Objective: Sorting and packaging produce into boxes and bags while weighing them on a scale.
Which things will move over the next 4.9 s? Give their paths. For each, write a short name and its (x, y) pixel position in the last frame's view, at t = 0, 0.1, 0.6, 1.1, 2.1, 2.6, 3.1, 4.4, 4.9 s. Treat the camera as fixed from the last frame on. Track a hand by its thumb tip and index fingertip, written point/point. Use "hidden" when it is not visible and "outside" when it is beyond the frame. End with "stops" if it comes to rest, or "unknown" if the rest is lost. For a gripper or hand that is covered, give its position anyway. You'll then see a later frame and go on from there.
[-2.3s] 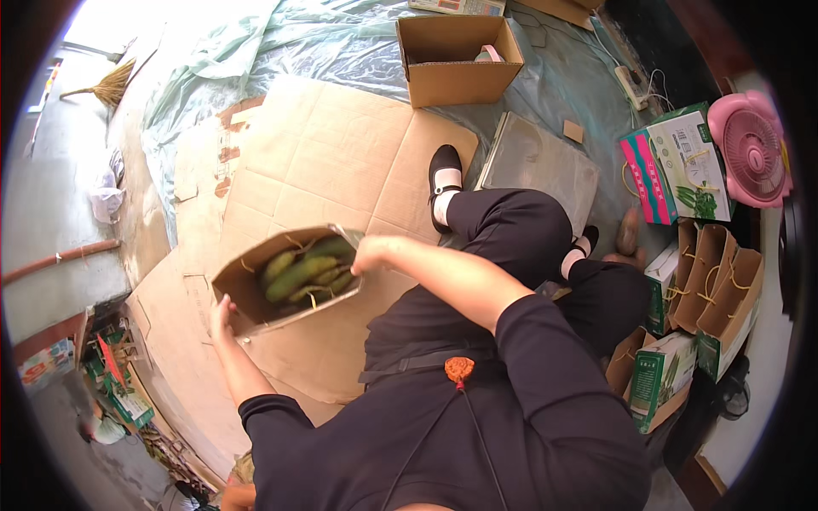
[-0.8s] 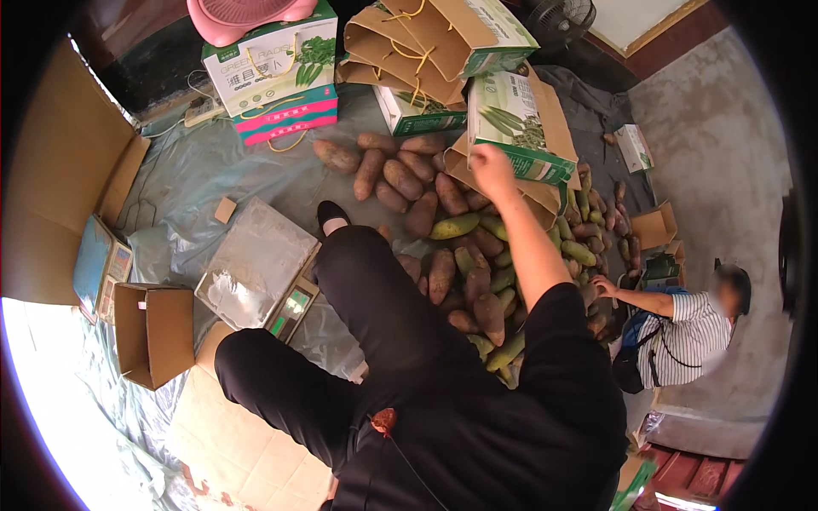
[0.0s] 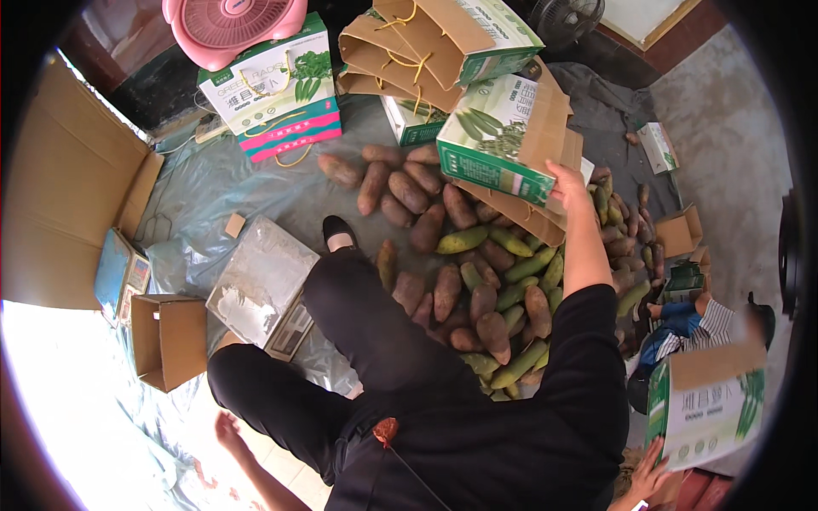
green and white gift box: (505, 138) (509, 139) (449, 168) (298, 194) (233, 255) (237, 259) (226, 262) (238, 264) (251, 248)
long purple radish: (538, 310) (538, 310) (538, 310) (538, 310) (538, 310) (538, 310) (495, 336) (204, 295) hidden
left hand: (224, 417)/(222, 411) (205, 398)/(203, 391) (197, 268)/(199, 254) (173, 274)/(172, 260) (244, 311)/(233, 288) (244, 329)/(239, 310) (241, 325)/(240, 311) (252, 331)/(253, 325) (254, 329)/(259, 320)
right hand: (546, 160)/(548, 163) (545, 161)/(544, 163) (507, 149)/(495, 148) (290, 170)/(290, 177) (309, 240)/(298, 234) (437, 302)/(436, 292) (498, 328)/(510, 303) (237, 307)/(214, 272) (250, 319)/(238, 306)

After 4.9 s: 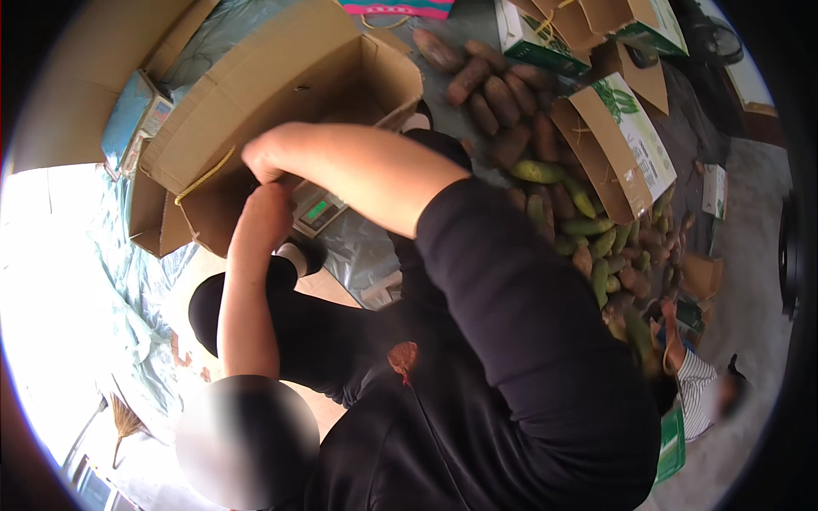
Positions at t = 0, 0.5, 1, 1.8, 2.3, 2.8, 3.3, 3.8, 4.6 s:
green and white gift box: (288, 115) (271, 141) (267, 137) (269, 146) (259, 151) (260, 151) (273, 139) (263, 130) (268, 136)
dark green radish: hidden (543, 249) (541, 252) (545, 204) (315, 44) (264, 163) (308, 138) stops
right hand: (274, 198)/(260, 181) (468, 110)/(460, 89) (553, 228)/(570, 222) (536, 218)/(553, 199) (335, 94)/(309, 16) (281, 158)/(248, 137) (515, 181)/(518, 164) (535, 206)/(535, 204) (578, 190)/(586, 183)

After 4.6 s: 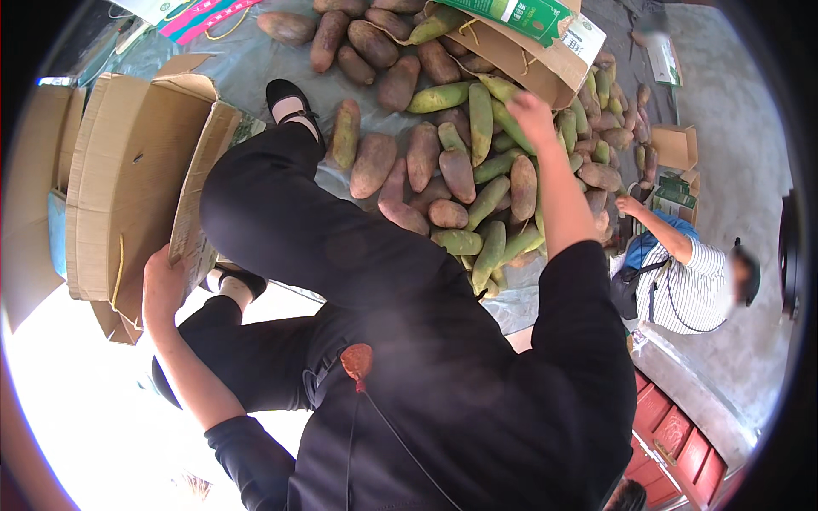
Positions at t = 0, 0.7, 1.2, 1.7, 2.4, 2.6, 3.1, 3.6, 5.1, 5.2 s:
green and white gift box: (151, 192) (146, 188) (158, 196) (151, 194) (144, 189) (149, 184) (144, 189) (151, 196) (133, 199) (150, 184)
short brown radish: (523, 188) (523, 174) (528, 185) (379, 46) (192, 145) stops
light green radish: hidden hidden hidden hidden (544, 195) (544, 195) (541, 186) (532, 191) (168, 214) (168, 214)
left hand: (181, 264)/(183, 247) (184, 261)/(189, 249) (198, 267)/(202, 255) (196, 263)/(200, 253) (184, 263)/(184, 250) (182, 263)/(183, 249) (180, 266)/(181, 255) (189, 267)/(189, 259) (173, 289)/(174, 277) (177, 281)/(176, 268)
right hand: (505, 105)/(515, 96) (517, 171)/(538, 176) (516, 187)/(543, 189) (377, 79)/(404, 16) (185, 130)/(176, 100) (358, 84)/(361, 67) (535, 209)/(559, 209) (528, 212)/(545, 207) (310, 107)/(311, 90) (382, 138)/(383, 127)

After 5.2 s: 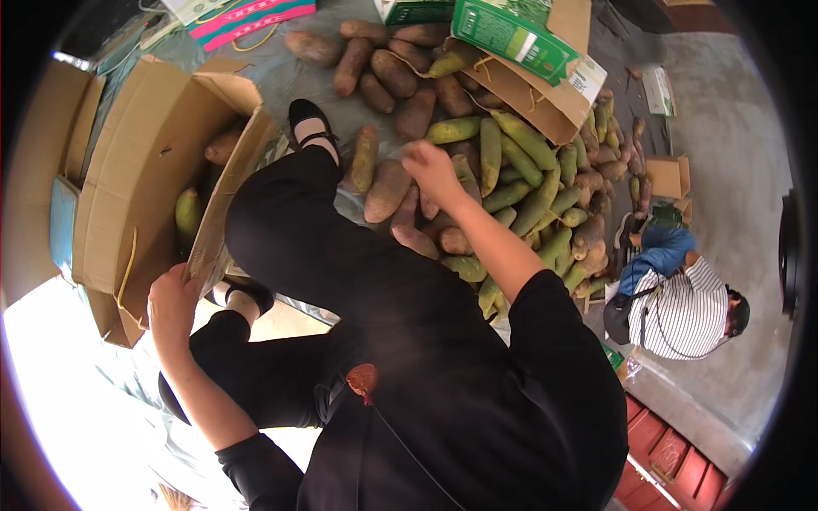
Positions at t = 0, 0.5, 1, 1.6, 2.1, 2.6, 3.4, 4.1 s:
green and white gift box: (169, 185) (162, 190) (167, 189) (161, 199) (160, 213) (160, 216) (167, 188) (171, 211)
long green radish: (537, 202) (532, 198) (547, 192) (491, 151) (187, 116) (215, 219) stops
purple radish with green tip: (461, 196) (461, 196) (461, 196) (461, 196) (461, 196) (461, 196) (461, 196) (459, 178)
left hand: (189, 289)/(188, 276) (195, 276)/(188, 262) (201, 283)/(195, 283) (191, 302)/(189, 300) (191, 305)/(191, 303) (184, 293)/(186, 285) (195, 283)/(193, 269) (201, 282)/(192, 282)
right hand: (400, 164)/(401, 154) (522, 206)/(540, 202) (527, 198)/(545, 201) (487, 172)/(506, 151) (197, 146)/(150, 104) (179, 171)/(158, 148) (472, 198)/(487, 179) (452, 189)/(472, 161)

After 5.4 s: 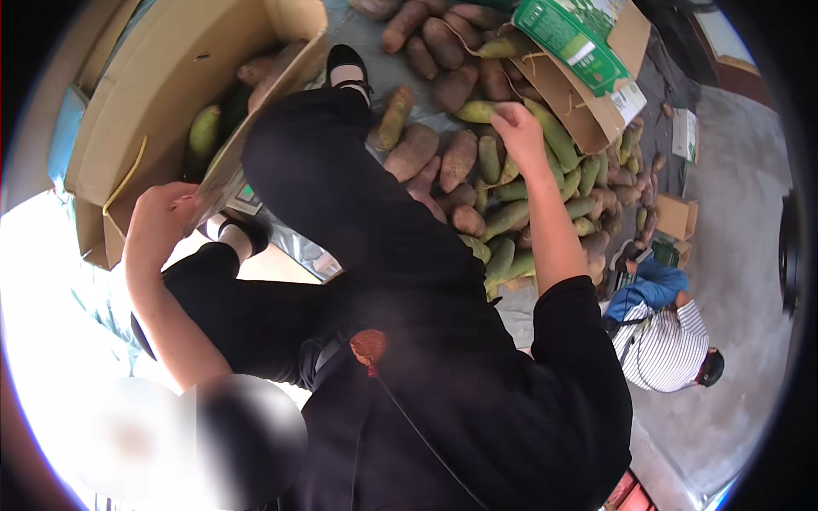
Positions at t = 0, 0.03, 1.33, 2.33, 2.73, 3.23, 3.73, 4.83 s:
green and white gift box: (198, 102) (198, 100) (203, 119) stops
long pale green radish: (506, 217) (506, 217) (507, 214) (246, 58) (224, 131) stops
left hand: (193, 201)/(195, 190) (192, 201)/(194, 191) (178, 175)/(176, 182) (155, 167)/(156, 167) (160, 167)/(161, 164) (171, 166)/(170, 161) (172, 166)/(169, 160) (147, 168)/(146, 162)
right hand: (489, 116)/(493, 110) (495, 126)/(500, 121) (515, 200)/(528, 200) outside (444, 86)/(444, 75) (449, 185)/(449, 179) (437, 201)/(438, 194) (449, 108)/(448, 102)

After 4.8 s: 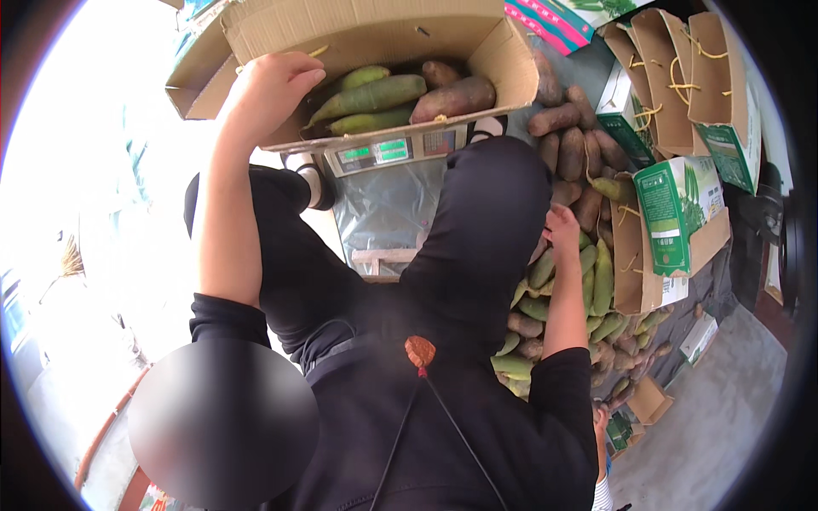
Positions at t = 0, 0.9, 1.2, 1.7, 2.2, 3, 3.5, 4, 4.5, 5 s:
green and white gift box: (383, 77) (377, 60) (344, 53) (197, 174) (239, 305) (224, 331) (239, 351) (262, 377) (262, 377) hidden
left hand: (316, 74)/(314, 68) (276, 104)/(263, 126) (258, 108)/(253, 126) (177, 234)/(177, 239) (213, 346)/(214, 350) (297, 323)/(293, 309) (301, 386)/(303, 379) (305, 375)/(305, 368) (237, 306)/(236, 297) (179, 272)/(175, 262)
right hand: (547, 210)/(549, 205) (513, 54)/(525, 54) (493, 24)/(503, 23) (262, 86)/(279, 69) (255, 258)/(266, 246) (251, 75)/(257, 75) (340, 49)/(346, 48) (344, 52)/(349, 50) (548, 77)/(542, 76) (708, 229)/(718, 233)

